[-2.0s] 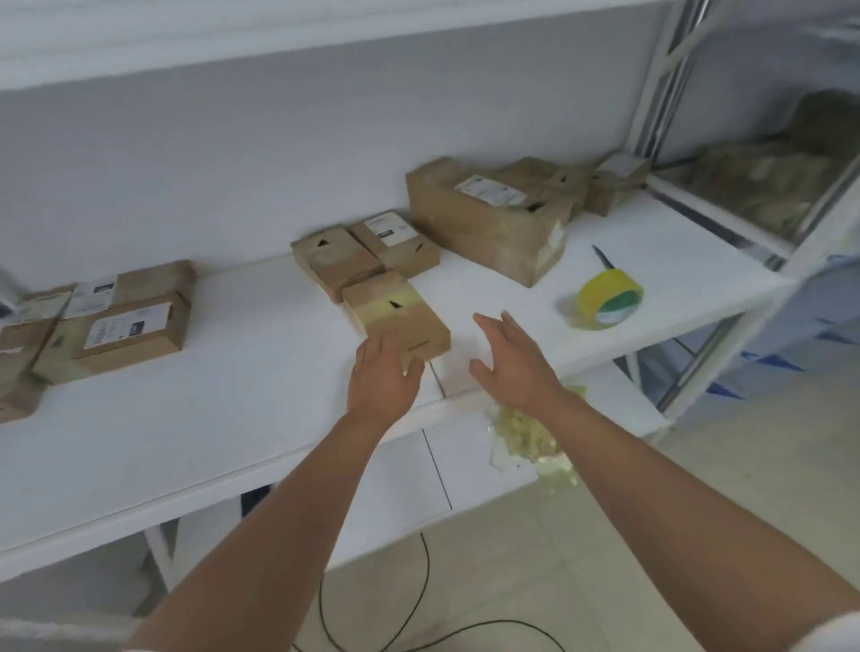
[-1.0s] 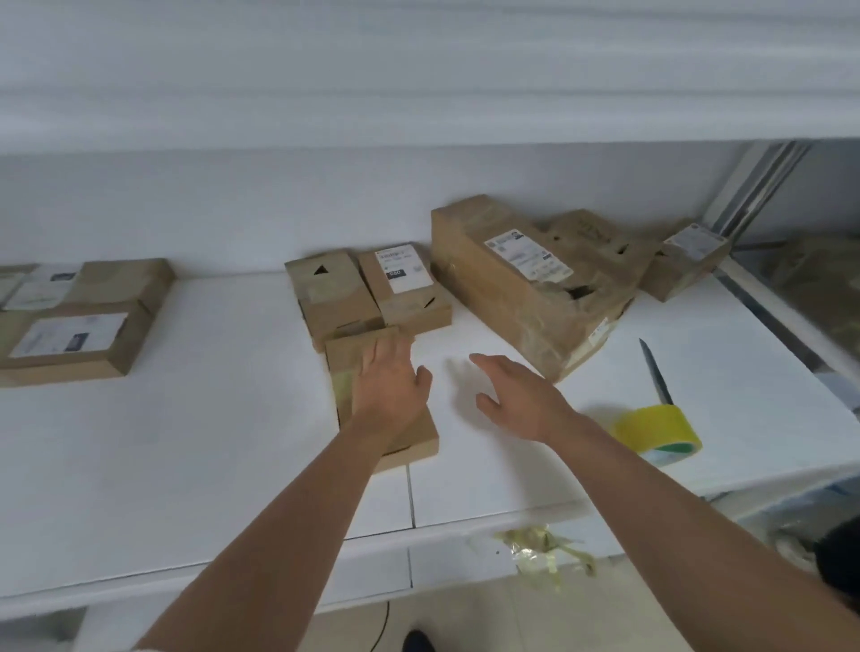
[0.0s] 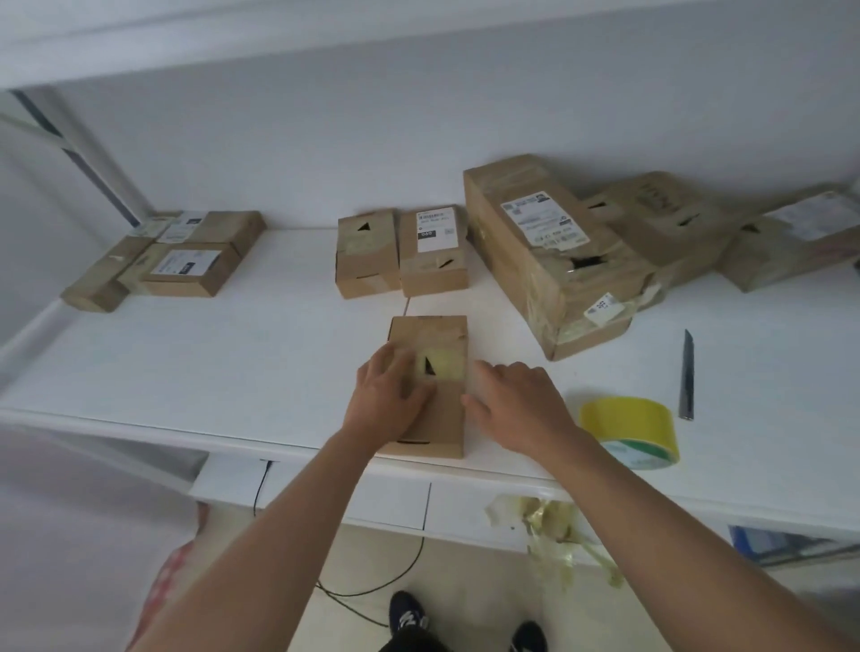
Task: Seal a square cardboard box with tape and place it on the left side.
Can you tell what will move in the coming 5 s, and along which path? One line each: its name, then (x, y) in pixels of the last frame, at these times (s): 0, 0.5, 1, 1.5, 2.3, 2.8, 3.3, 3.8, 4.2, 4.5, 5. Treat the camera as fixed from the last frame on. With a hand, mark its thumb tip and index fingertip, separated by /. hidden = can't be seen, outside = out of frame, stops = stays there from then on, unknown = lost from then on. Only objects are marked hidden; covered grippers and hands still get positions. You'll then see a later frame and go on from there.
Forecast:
yellow tape roll: (629, 433) (629, 433) (630, 437) (624, 447) (628, 442) (622, 370) (518, 348) (506, 363) (511, 357) (520, 358) (519, 365)
left hand: (430, 380)/(414, 351) (468, 381)/(452, 336) (546, 433)/(556, 410) (534, 428)/(531, 426) (518, 425)/(528, 431) (493, 370)/(515, 345) (410, 339)/(417, 326) (406, 350)/(415, 351) (392, 350)/(396, 339) (401, 350)/(400, 344) (404, 357)/(408, 350)
right hand: (467, 391)/(484, 377) (559, 366)/(581, 370) (596, 399)/(641, 422) (596, 414)/(649, 438) (601, 412)/(658, 431) (609, 326)/(649, 360) (516, 317)/(544, 339) (494, 335)/(515, 354) (492, 339)/(522, 352) (499, 339)/(529, 351) (502, 349)/(528, 356)

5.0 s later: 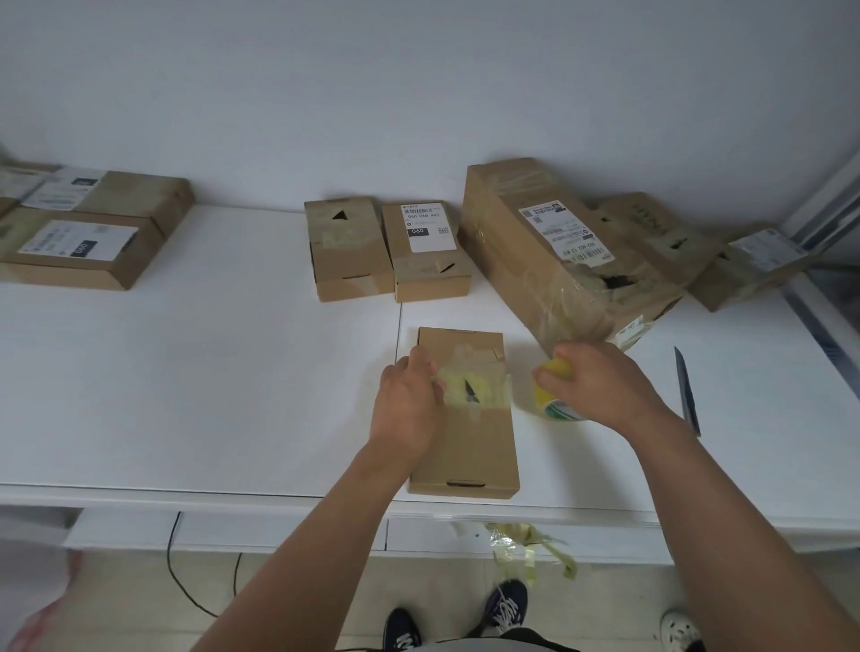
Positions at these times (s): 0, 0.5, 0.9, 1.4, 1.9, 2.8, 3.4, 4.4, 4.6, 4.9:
left hand: (425, 379)/(430, 371) (431, 380)/(431, 366) (426, 383)/(439, 374) (438, 379)/(441, 347) (515, 358)/(488, 317) (508, 356)/(477, 313) (500, 345)/(477, 319) (517, 356)/(482, 316) (519, 358)/(479, 317) (507, 358)/(473, 327)
right hand: (540, 371)/(575, 381) (539, 377)/(575, 385) (539, 379)/(571, 388) (538, 378)/(564, 384) (537, 375)/(562, 383) (540, 372)/(569, 383) (539, 372)/(569, 385) (540, 371)/(572, 385) (539, 370)/(565, 382) (542, 406)/(569, 357)

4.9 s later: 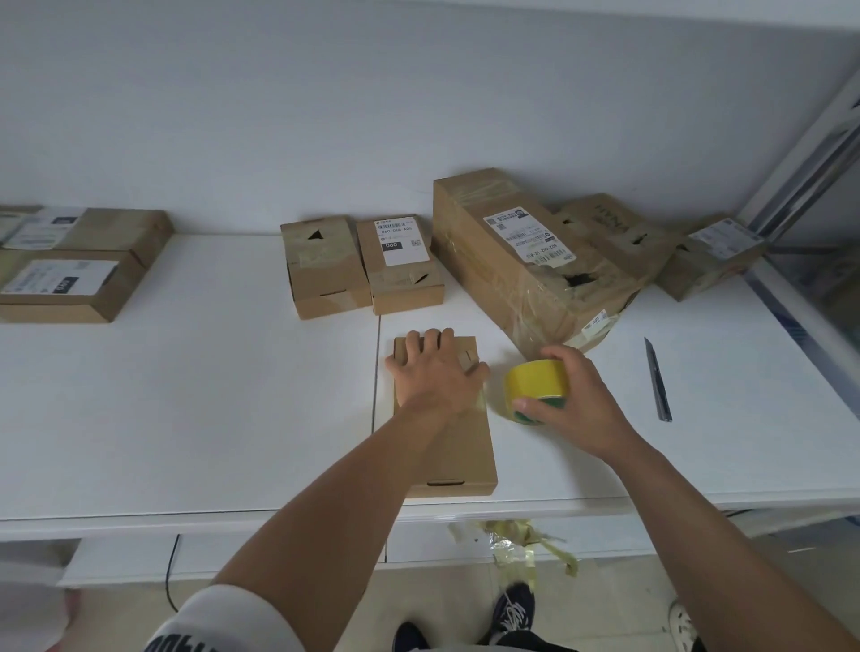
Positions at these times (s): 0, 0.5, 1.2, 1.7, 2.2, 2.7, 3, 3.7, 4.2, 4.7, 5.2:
small flat cardboard box: (445, 415) (426, 406) (408, 405) (411, 404) (409, 406) (398, 408) (450, 405) (454, 426) (457, 425) (442, 417) (442, 413)
yellow tape roll: (539, 390) (508, 373) (445, 341) (470, 353) (471, 369) (458, 369) (456, 345) (429, 383) (465, 381) (445, 375) (473, 371)
left hand: (481, 360)/(448, 333) (448, 330)/(425, 312) (387, 325)/(381, 293) (390, 324)/(397, 302) (420, 313)/(412, 306) (407, 316)/(393, 314) (417, 318)/(427, 320) (416, 432)/(406, 358) (441, 422)/(422, 350) (461, 424)/(436, 349) (455, 423)/(416, 342)
right hand: (515, 403)/(537, 355) (530, 371)/(538, 348) (439, 367)/(436, 354) (455, 376)/(452, 366) (447, 385)/(440, 386) (437, 387)/(436, 376) (445, 360)/(454, 355) (443, 392)/(464, 370) (481, 386)/(486, 364) (450, 390)/(468, 370) (475, 378)/(490, 368)

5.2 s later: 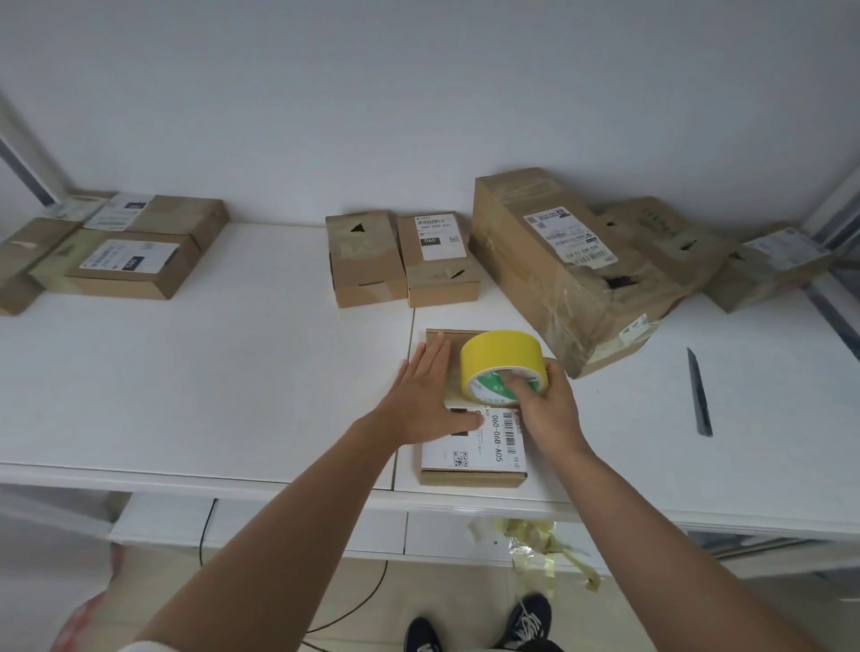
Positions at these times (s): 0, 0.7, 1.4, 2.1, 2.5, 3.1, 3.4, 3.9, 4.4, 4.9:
yellow tape roll: (504, 367) (542, 368) (546, 380) (542, 382) (543, 386) (544, 393) stops
left hand: (482, 417)/(449, 335) (494, 420)/(442, 333) (484, 422)/(436, 334) (508, 418)/(431, 338) (506, 416)/(428, 339) (506, 416)/(431, 340) (506, 413)/(477, 344) (490, 362)/(472, 330) (497, 348)/(471, 325) (485, 345)/(462, 319)
right hand: (506, 374)/(521, 366) (555, 375)/(550, 348) (569, 387)/(566, 366) (565, 389)/(563, 367) (570, 394)/(567, 371) (570, 400)/(568, 380) (567, 400)/(571, 378) (566, 403)/(567, 374) (564, 401)/(566, 378) (565, 407)/(566, 382)

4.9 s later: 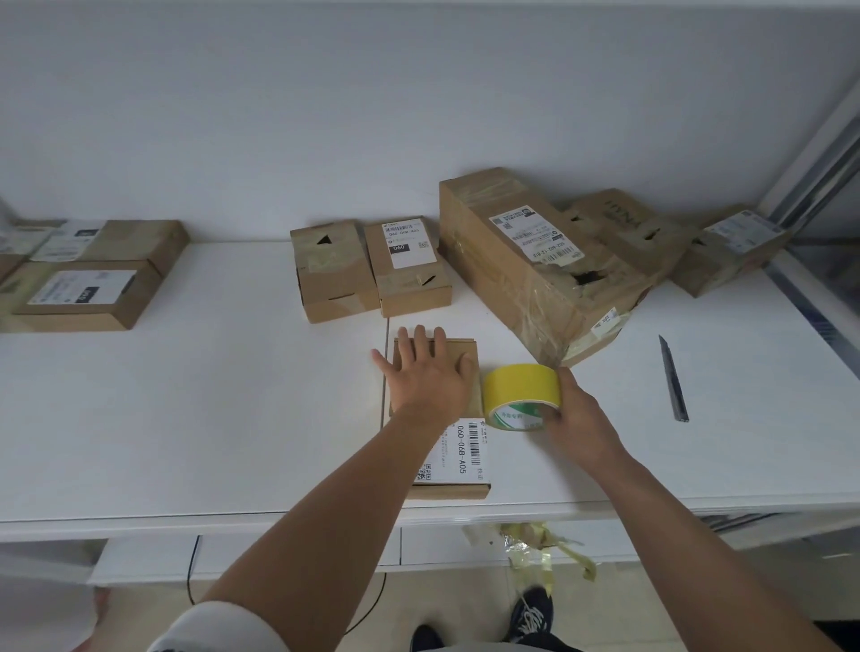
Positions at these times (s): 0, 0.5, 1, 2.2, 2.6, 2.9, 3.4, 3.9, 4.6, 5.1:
small flat cardboard box: (438, 418) (439, 418) (431, 408) (403, 410) (407, 410) (401, 411) (371, 421) (419, 414) stops
yellow tape roll: (520, 397) (521, 397) (491, 346) (453, 346) (459, 347) (457, 366) (396, 357) (409, 358) (384, 379) (431, 372)
left hand: (460, 351)/(436, 326) (484, 352)/(453, 329) (438, 319)/(426, 314) (387, 315)/(390, 307) (398, 313)/(396, 308) (400, 315)/(397, 307) (342, 321)/(355, 317) (359, 340)/(356, 329) (395, 427)/(364, 363) (413, 424)/(375, 353)
right hand: (543, 407)/(543, 380) (543, 407)/(547, 384) (487, 357)/(495, 355) (445, 365)/(440, 357) (467, 361)/(470, 359) (443, 383)/(441, 392) (384, 379)/(386, 380) (415, 370)/(432, 363) (402, 380)/(422, 347) (449, 378)/(457, 341)

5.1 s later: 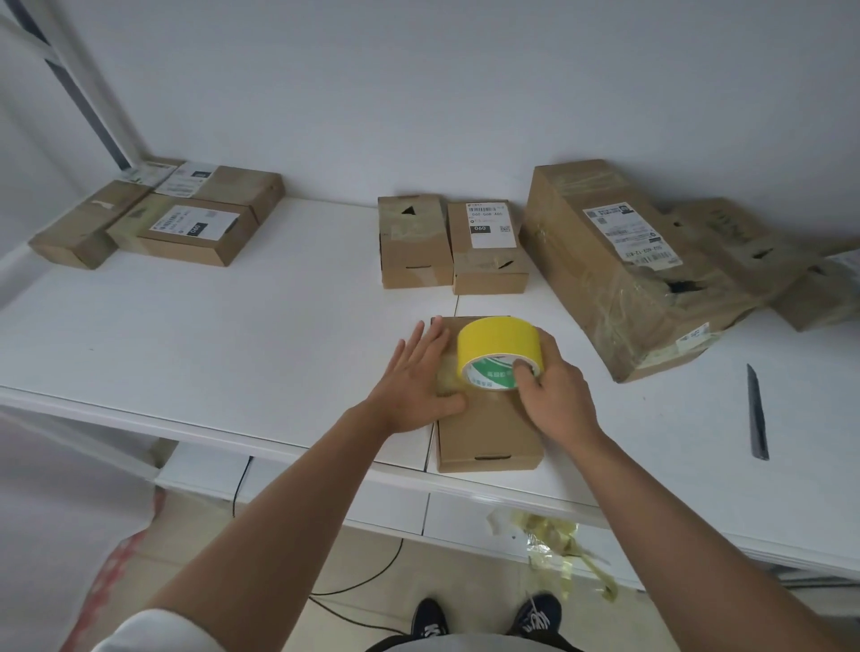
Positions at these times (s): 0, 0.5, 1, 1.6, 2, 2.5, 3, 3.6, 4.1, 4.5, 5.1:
small flat cardboard box: (485, 397) (465, 393) (463, 389) (464, 388) (464, 389) (464, 389) (465, 389) (462, 391) (452, 406) stops
yellow tape roll: (499, 354) (480, 349) (518, 350) (550, 364) (549, 373) (548, 376) (549, 377) (546, 376) (537, 392) stops
left hand: (473, 400)/(445, 326) (494, 397)/(453, 310) (493, 396)/(446, 310) (490, 396)/(439, 310) (490, 396)/(443, 315) (495, 323)/(471, 297) (506, 329)/(479, 302) (502, 325)/(485, 303) (464, 325)/(440, 310) (467, 345)/(430, 319) (497, 352)/(468, 320)
right hand: (517, 363)/(530, 328) (488, 358)/(505, 343) (525, 360)/(528, 354) (567, 372)/(569, 359) (568, 381)/(570, 367) (563, 383)/(571, 369) (561, 383)/(570, 368) (561, 384)/(575, 378) (559, 402)/(572, 385) stops

